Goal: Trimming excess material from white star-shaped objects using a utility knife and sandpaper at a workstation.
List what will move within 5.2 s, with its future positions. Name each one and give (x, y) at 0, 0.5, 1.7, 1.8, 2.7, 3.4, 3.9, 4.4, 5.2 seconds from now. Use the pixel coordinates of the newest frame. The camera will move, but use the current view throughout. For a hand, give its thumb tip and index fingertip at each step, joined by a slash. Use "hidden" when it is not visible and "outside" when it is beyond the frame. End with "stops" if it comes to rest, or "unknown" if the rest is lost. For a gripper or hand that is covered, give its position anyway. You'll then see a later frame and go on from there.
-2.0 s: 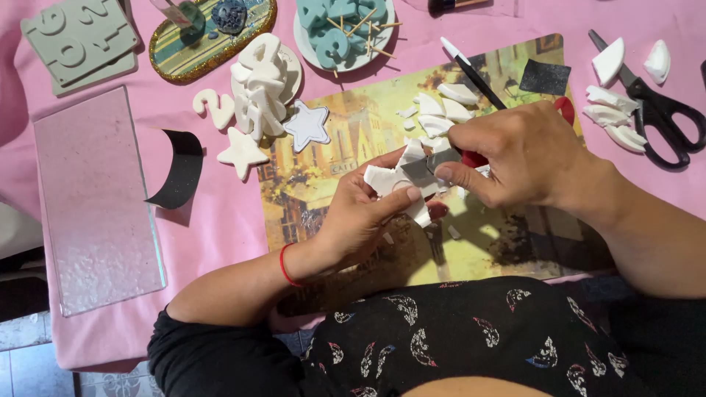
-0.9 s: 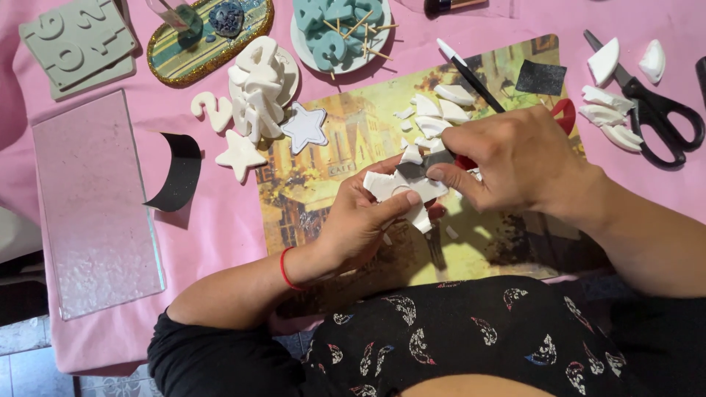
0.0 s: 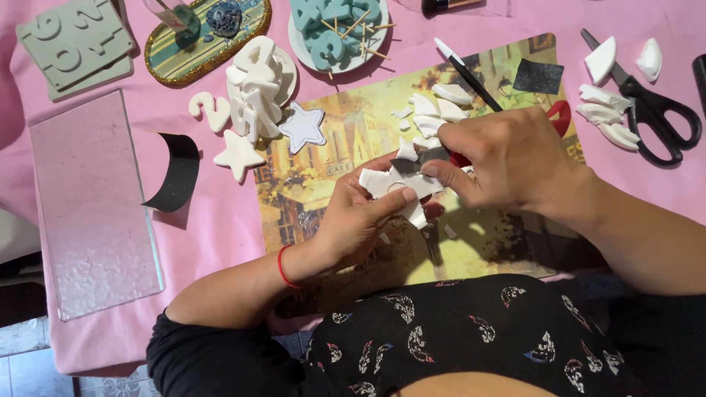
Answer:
white star with a round indentation: (400, 186) (400, 183) (399, 184) (397, 184) (405, 190) (403, 192) (404, 192) (396, 180) (381, 159)
red utility knife: (470, 150) (470, 140) (459, 146) (459, 150) (470, 144) (468, 151) (494, 116) (468, 136) (466, 153)
left hand: (404, 197)/(404, 160) (402, 192)/(400, 158) (402, 179)/(395, 148) (402, 178)/(395, 148) (406, 195)/(406, 160) (409, 196)/(405, 163) (406, 197)/(404, 166) (402, 187)/(400, 161) (397, 167)/(385, 151)
right hand: (426, 165)/(476, 164) (426, 156)/(478, 155) (435, 162)/(452, 145) (429, 166)/(460, 154) (433, 163)/(478, 154) (430, 167)/(469, 161) (457, 117)/(496, 123) (450, 154)/(449, 136) (433, 179)/(430, 163)

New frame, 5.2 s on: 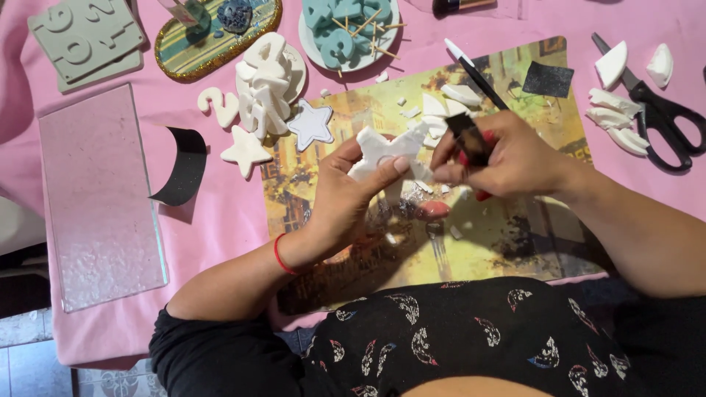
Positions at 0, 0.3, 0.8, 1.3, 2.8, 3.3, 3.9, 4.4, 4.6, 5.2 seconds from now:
white star with a round indentation: (388, 157) (387, 158) (372, 132) (378, 140) (385, 142) (385, 142) (396, 129) (400, 118) (394, 116) (376, 131)
red utility knife: (474, 152) (475, 143) (470, 139) (464, 143) (447, 161) (449, 161) (485, 92) (483, 84) (465, 94) (469, 111)
left hand: (405, 164)/(392, 148) (405, 169)/(392, 148) (383, 151)/(363, 120) (388, 171)/(384, 126) (403, 165)/(386, 129) (404, 165)/(386, 128) (399, 159)/(389, 119) (387, 142)/(378, 126) (374, 127)/(372, 114) (376, 136)/(369, 111)
right hand: (440, 178)/(437, 161) (458, 117)/(445, 128) (448, 117)/(436, 112) (442, 133)/(430, 114) (443, 164)/(421, 129) (450, 163)/(427, 132) (444, 125)/(464, 117) (439, 120)/(457, 106) (433, 139)/(450, 130) (453, 121)/(457, 110)

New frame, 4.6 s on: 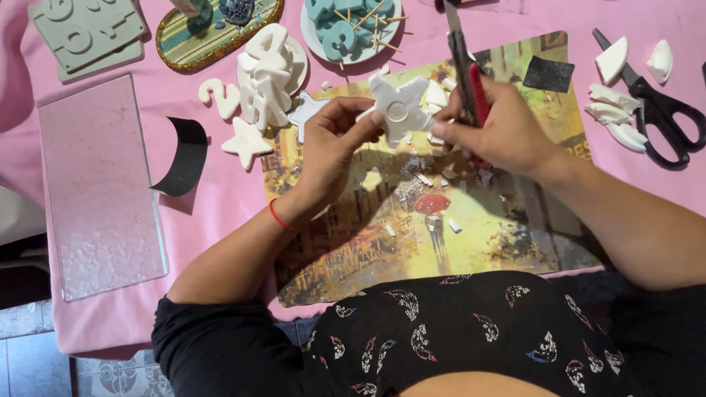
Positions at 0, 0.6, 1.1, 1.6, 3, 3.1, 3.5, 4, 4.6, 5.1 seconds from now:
white star with a round indentation: (397, 109) (379, 124) (381, 135) (385, 139) (384, 142) (384, 142) (385, 144) (386, 145) (385, 146) (402, 166)
red utility knife: (470, 88) (474, 105) (453, 126) (452, 124) (451, 130) (451, 129) (453, 127) (454, 127) (458, 122) (485, 113)
left hand: (377, 120)/(375, 107) (379, 129)/(372, 103) (387, 139)/(389, 108) (387, 144)/(387, 109) (388, 147)/(384, 113) (387, 147)/(383, 116) (385, 147)/(381, 118) (385, 149)/(378, 119) (385, 147)/(385, 120) (406, 171)/(409, 137)
right hand: (436, 133)/(453, 124) (457, 115)/(461, 104) (438, 127)/(435, 107) (435, 128)/(434, 109) (433, 133)/(435, 118) (433, 131)/(434, 113) (434, 130)/(438, 110) (434, 130)/(437, 111) (439, 123)/(444, 107) (444, 139)/(456, 115)

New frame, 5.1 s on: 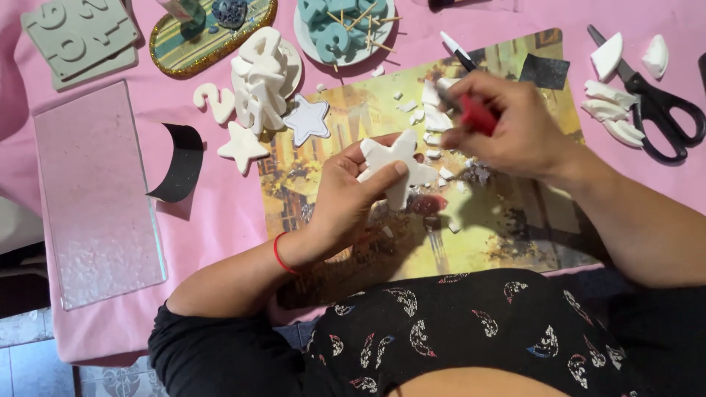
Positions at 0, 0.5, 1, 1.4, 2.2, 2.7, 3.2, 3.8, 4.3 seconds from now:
white star with a round indentation: (396, 168) (392, 159) (386, 132) (395, 122) (402, 109) (404, 108) (370, 134) (377, 142) (378, 143)
red utility knife: (477, 114) (490, 84) (459, 119) (464, 101) (474, 95) (470, 101) (466, 106) (442, 134) (434, 145)
left hand: (400, 173)/(402, 139) (405, 161)/(390, 138) (397, 141)/(381, 111) (323, 97)/(363, 94) (388, 137)/(371, 112) (367, 129)/(365, 105) (376, 134)/(380, 110) (391, 151)/(377, 129) (392, 162)/(379, 146)
right hand: (436, 140)/(448, 116) (453, 91)/(459, 104) (424, 143)/(431, 137) (431, 134)/(434, 121) (441, 120)/(442, 111) (437, 129)/(443, 125) (445, 111)/(454, 109) (445, 147)/(424, 116) (447, 152)/(417, 122)

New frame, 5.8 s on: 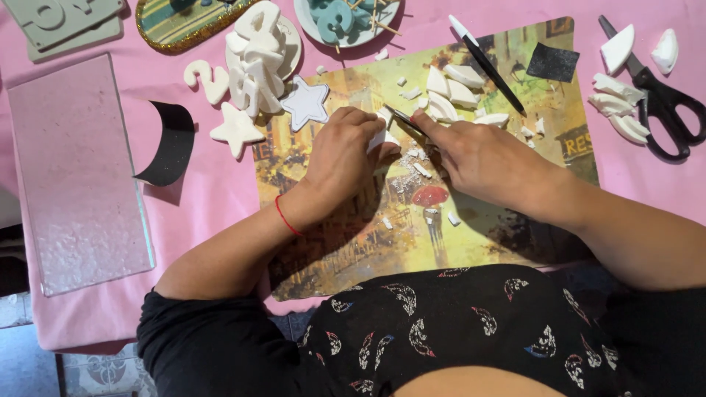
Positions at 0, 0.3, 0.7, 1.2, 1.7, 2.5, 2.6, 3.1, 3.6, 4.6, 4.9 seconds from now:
white star with a round indentation: (382, 130) (378, 131) (369, 125) (385, 108) (406, 95) (377, 97) (377, 97) (388, 117) (373, 105) (373, 119) (381, 125)
red utility knife: (439, 141) (449, 142) (449, 101) (459, 76) (478, 64) (482, 61) (480, 61) (480, 70) (461, 88) (481, 84) (488, 93)
black pen with a white cap: (488, 65) (488, 65) (488, 65) (488, 65) (488, 65) (488, 65) (488, 65) (488, 65) (488, 65) (488, 65) (472, 46)
left hand: (393, 147)/(382, 126) (391, 151)/(379, 126) (376, 147)/(367, 94) (384, 140)/(387, 70) (310, 75)/(340, 67) (378, 115)/(374, 96) (378, 117)/(372, 98) (394, 134)/(378, 120) (387, 117)/(369, 94) (364, 127)/(373, 125) (382, 137)/(381, 132)
right hand: (442, 139)/(419, 116) (458, 143)/(431, 117) (434, 131)/(452, 111) (431, 115)/(436, 83) (441, 103)/(456, 84) (452, 84)/(457, 79) (447, 92)/(456, 82) (438, 108)/(457, 94) (465, 95)/(444, 105) (476, 89)/(499, 106) (453, 75)/(468, 70)

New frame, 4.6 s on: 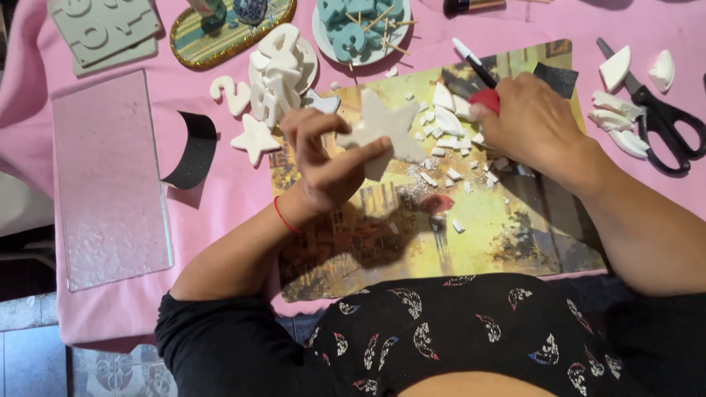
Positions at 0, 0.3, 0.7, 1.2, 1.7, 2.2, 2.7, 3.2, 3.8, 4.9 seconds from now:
white star with a round indentation: (383, 132) (390, 138) (401, 115) (395, 117) (379, 123) (371, 161) (379, 168) (379, 169) (378, 168) (403, 186)
red utility knife: (485, 103) (491, 110) (508, 117) (508, 117) (493, 121) (439, 156) (436, 172) (436, 173) (439, 179) (514, 132)
left hand: (375, 140)/(383, 138) (391, 150)/(391, 144) (363, 113)/(369, 105) (398, 127)/(386, 108) (382, 134)/(371, 120) (384, 153)/(356, 128) (383, 183)/(381, 158) (383, 183)/(381, 158) (383, 181)/(381, 158) (412, 184)/(392, 135)
right hand: (480, 107)/(503, 124) (458, 94)/(473, 90) (433, 142)/(435, 123) (432, 124)/(431, 117) (511, 135)/(525, 129) (447, 172)/(424, 125) (439, 183)/(418, 143) (441, 185)/(418, 146) (447, 189)/(423, 148) (432, 179)/(434, 173)

